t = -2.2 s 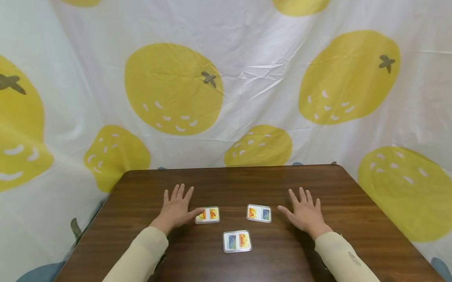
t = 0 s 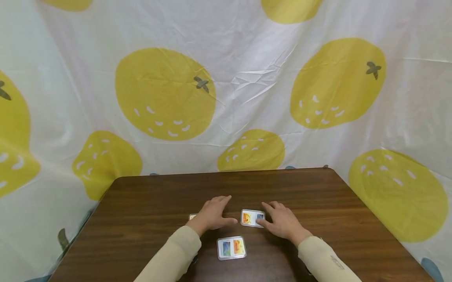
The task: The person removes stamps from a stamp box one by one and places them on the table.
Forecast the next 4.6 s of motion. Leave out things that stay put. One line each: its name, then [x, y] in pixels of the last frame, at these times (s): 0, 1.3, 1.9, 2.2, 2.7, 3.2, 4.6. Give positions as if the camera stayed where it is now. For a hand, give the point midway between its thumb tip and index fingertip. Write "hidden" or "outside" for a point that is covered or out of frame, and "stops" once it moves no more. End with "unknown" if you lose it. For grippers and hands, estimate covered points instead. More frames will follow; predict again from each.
left hand: [236, 204] [247, 211] [247, 213] [246, 214] stops
right hand: [260, 207] [257, 212] [256, 213] [256, 214] [254, 214] stops

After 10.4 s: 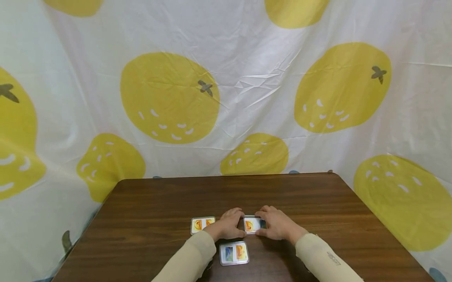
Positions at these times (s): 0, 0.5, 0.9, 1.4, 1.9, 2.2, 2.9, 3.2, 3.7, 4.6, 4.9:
clear plastic stamp box lid: [256, 223] [260, 220] [268, 217] [282, 218] [295, 219] [299, 221] stops
right hand: [257, 218] [261, 216] [268, 212] [281, 213] [292, 214] [297, 217] [297, 218] [295, 215] [286, 211] [269, 210] [266, 212]

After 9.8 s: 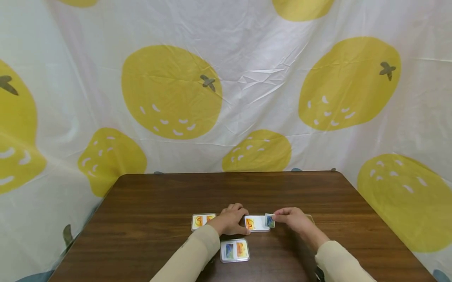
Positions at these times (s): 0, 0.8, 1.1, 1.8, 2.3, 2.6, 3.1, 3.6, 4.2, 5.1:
blue-green stamp: [270, 221] [271, 234] [272, 236] [271, 241] stops
right hand: [272, 213] [273, 224] [274, 226] [273, 231] [273, 230] [273, 229] [272, 228] [268, 223] [264, 214] [262, 210]

